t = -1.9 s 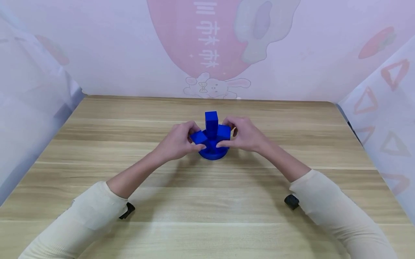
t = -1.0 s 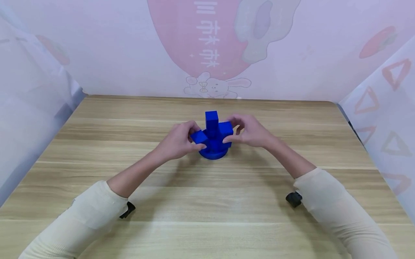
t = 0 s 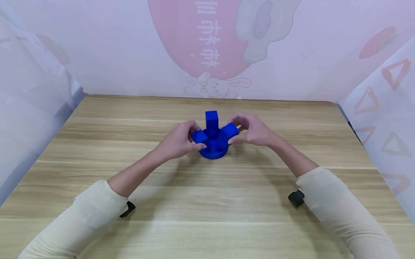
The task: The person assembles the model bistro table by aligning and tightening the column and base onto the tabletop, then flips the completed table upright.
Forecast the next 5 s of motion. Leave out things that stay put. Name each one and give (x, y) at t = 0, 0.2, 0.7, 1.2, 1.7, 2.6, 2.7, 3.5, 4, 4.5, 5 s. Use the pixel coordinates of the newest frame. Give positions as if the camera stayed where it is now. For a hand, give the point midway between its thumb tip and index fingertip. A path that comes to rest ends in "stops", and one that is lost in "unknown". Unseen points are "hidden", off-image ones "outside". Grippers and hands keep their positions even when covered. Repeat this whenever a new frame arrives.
blue square table leg: (227, 135) (228, 136) (229, 139) (226, 139) (222, 141) (218, 135) (218, 135) (225, 134) (227, 137) stops
right hand: (220, 134) (221, 137) (217, 138) (218, 141) (212, 139) (212, 132) (212, 131) (218, 132) (219, 137) stops

